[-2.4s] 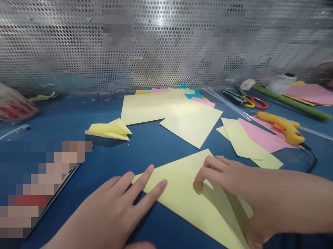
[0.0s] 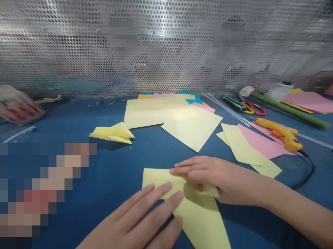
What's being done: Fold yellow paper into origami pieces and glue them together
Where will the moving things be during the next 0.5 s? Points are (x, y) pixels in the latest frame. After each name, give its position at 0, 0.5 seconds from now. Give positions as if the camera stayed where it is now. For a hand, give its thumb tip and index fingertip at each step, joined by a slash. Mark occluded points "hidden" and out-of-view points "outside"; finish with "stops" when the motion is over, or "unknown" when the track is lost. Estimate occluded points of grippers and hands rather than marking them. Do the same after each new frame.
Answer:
right hand: (198, 186)/(200, 200) (205, 241)/(194, 209)

